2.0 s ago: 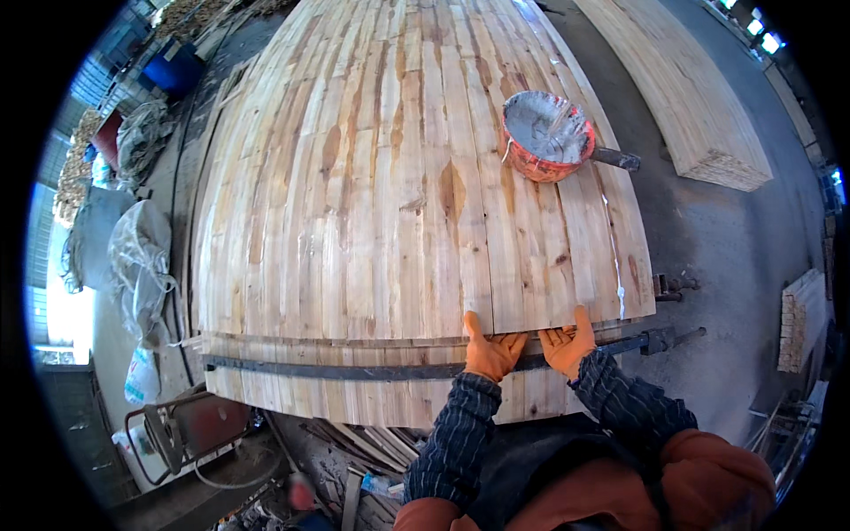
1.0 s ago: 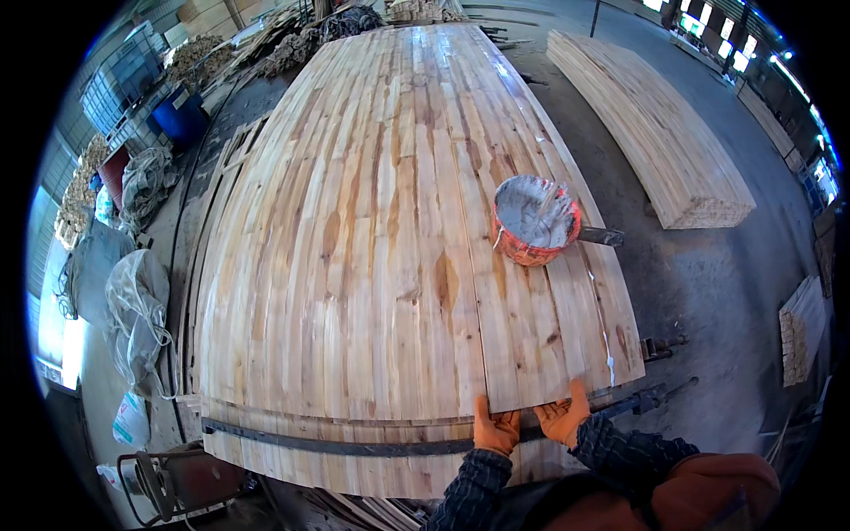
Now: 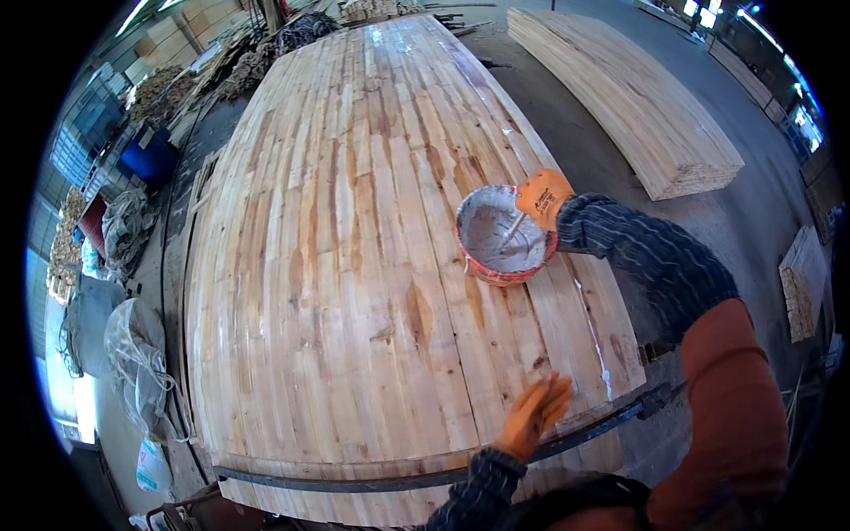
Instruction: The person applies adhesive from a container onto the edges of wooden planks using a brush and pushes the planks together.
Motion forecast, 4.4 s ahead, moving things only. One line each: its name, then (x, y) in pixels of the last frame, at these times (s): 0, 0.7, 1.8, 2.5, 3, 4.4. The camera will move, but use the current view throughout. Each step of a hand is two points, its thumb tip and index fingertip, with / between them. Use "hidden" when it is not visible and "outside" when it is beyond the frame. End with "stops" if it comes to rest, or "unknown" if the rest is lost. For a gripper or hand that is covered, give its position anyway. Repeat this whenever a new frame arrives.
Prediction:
red glue pot with black handle: (505, 235) (483, 266) (382, 376) (345, 373) (328, 365) (328, 365)
small glue brush: (514, 228) (528, 261) (400, 420) (359, 401) (477, 335) (449, 368)
wide wooden plank section: (510, 295) (510, 295) (510, 295) (510, 295) (486, 266) (479, 256)
left hand: (540, 385)/(553, 374) (542, 328)/(538, 327) (437, 448)/(435, 449) (358, 438)/(381, 427) (504, 431)/(509, 426) (522, 442)/(514, 426)
right hand: (534, 211)/(527, 209) (559, 262)/(545, 252) (418, 427)/(411, 413) (403, 416)/(383, 406) (526, 340)/(504, 330) (477, 342)/(461, 352)

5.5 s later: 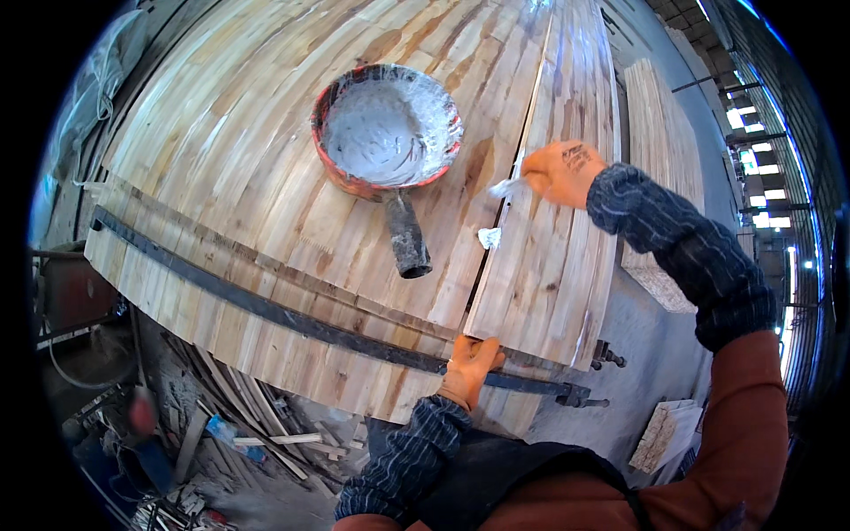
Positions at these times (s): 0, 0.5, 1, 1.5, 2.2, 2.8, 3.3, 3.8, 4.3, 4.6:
small glue brush: (510, 187) (494, 241) (474, 307) (470, 293) (480, 293) (481, 302) (488, 268) (496, 244) (505, 218) (521, 176)
wide wooden plank section: (555, 212) (566, 164) (556, 191) (561, 178) (561, 182) (558, 185) (561, 162) (561, 152) (558, 157) (553, 211)
right hand: (537, 180)/(532, 174) (529, 231)/(512, 228) (514, 296)/(493, 293) (510, 284)/(490, 281) (532, 278)/(506, 278) (517, 293)/(488, 290) (530, 248)/(499, 248) (533, 225)/(505, 225) (531, 221)/(524, 216) (537, 175)/(537, 175)

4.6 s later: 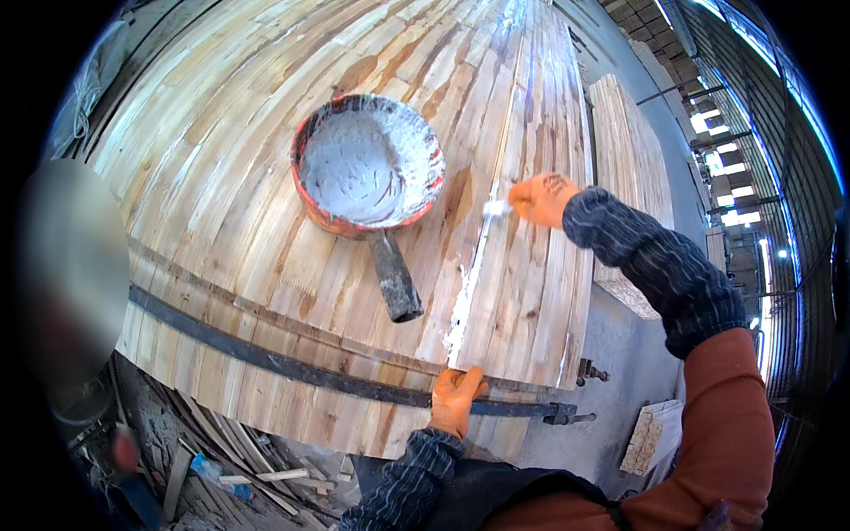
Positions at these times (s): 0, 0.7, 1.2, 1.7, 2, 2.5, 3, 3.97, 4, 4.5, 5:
small glue brush: (502, 206) (521, 162) (510, 152) (510, 147) (509, 148) (500, 149) (501, 155) (486, 284) (484, 288) (482, 286) (472, 331)
wide wooden plank section: (534, 239) (538, 213) (541, 215) (537, 210) (536, 208) stops
right hand: (518, 205)/(517, 204) (543, 167)/(544, 166) (535, 163)/(525, 159) (526, 145)/(521, 141) (530, 138)/(525, 135) (526, 159)/(514, 158) (526, 166)/(520, 163) (514, 286)/(497, 273) (513, 293)/(497, 280) (512, 289)/(491, 277) (508, 329)/(488, 321)

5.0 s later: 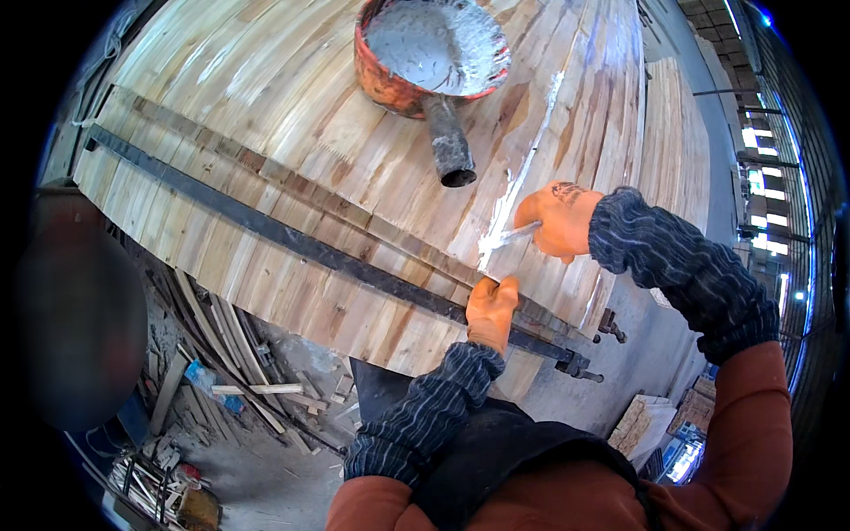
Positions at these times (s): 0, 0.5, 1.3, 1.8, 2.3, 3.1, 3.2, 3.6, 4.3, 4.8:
small glue brush: (511, 235) (548, 190) (573, 57) (578, 62) (577, 57) (564, 60) (572, 63) (573, 66) (575, 72) (579, 40)
wide wooden plank section: (584, 133) (578, 144) (578, 154) (587, 159) stops
left hand: (512, 281)/(513, 285) (512, 284)/(504, 276) (513, 315)/(511, 303) (509, 321)/(509, 316) (517, 309)/(515, 303) (506, 324)/(512, 312) (506, 326)/(512, 313) (513, 317)/(515, 301) stops
right hand: (551, 238)/(528, 230) (591, 204)/(563, 194) (586, 58)/(586, 59) (589, 56)/(595, 58) (593, 62)/(593, 67) (586, 61)/(582, 60) (587, 59)/(584, 60) (575, 63)/(579, 62) (590, 68)/(589, 71) (588, 44)/(590, 47)

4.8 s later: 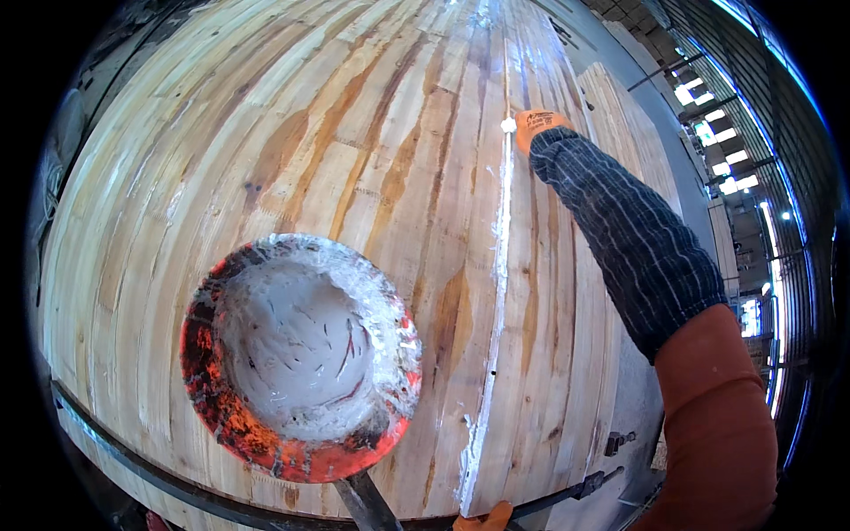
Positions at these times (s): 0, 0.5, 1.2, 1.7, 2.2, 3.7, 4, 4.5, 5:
red glue pot with black handle: (301, 358) (301, 358) (301, 358) (301, 358) (301, 358) (301, 358) (309, 348) (647, 424) (696, 405)
small glue brush: (510, 126) (510, 190) (512, 259) (531, 210) (514, 123) (607, 360) (669, 423) (686, 448) (698, 388)
wide wooden plank section: (551, 292) (553, 290) (547, 287) (549, 289) (554, 282) (556, 259) stops
left hand: (506, 509)/(505, 496) (506, 504)/(503, 489) (500, 495)/(496, 485) (503, 504)/(500, 501) (505, 513)/(494, 500) outside/(429, 527) (334, 452)/(373, 441) (622, 518)/(606, 498) (678, 463)/(672, 460)
right hand: (523, 130)/(526, 130) (560, 197)/(535, 184) (556, 255)/(537, 249) (570, 217)/(554, 210) (530, 128)/(529, 126) (631, 384)/(618, 364) (677, 446)/(668, 432) (691, 463)/(682, 458) (691, 407)/(696, 394)

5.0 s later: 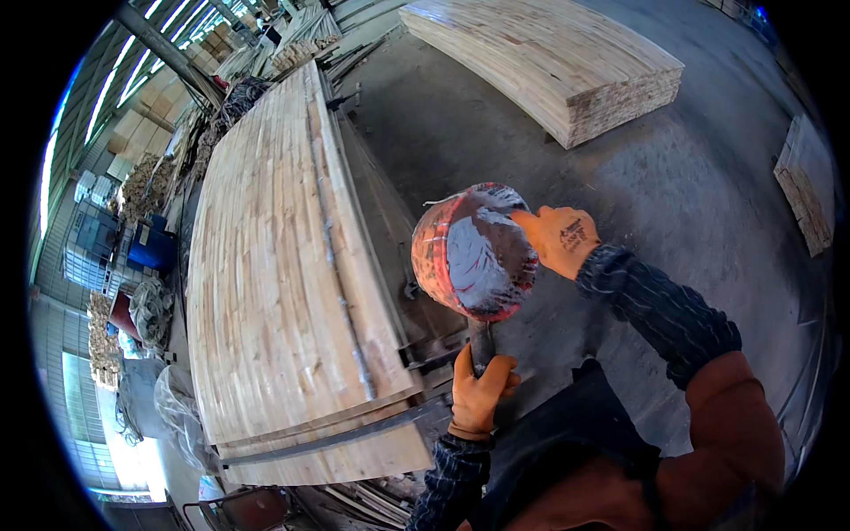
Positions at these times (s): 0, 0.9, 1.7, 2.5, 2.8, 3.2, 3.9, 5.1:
red glue pot with black handle: (474, 254) (432, 117) (326, 89) (262, 156) (253, 173) (246, 189) (231, 220) (230, 220)
small glue brush: (505, 215) (464, 139) hidden (275, 157) (269, 171) (256, 192) (254, 177) (263, 179)
narrow long wooden plank: (345, 219) (345, 219) (345, 219) (345, 219) (345, 219) (345, 219) (345, 219) (403, 177)
left hand: (506, 356)/(504, 353) (477, 161)/(476, 167) (364, 91)/(363, 102) (302, 140)/(303, 149) (290, 155)/(292, 166) (279, 170)/(284, 182) (250, 219)/(257, 229) (374, 228)/(385, 237)
right hand: (535, 240)/(519, 220) (475, 134)/(469, 141) (343, 93)/(336, 97) (278, 147)/(280, 158) (268, 164)/(271, 175) (256, 185)/(257, 190) (261, 161)/(261, 174) (262, 164)/(269, 175)

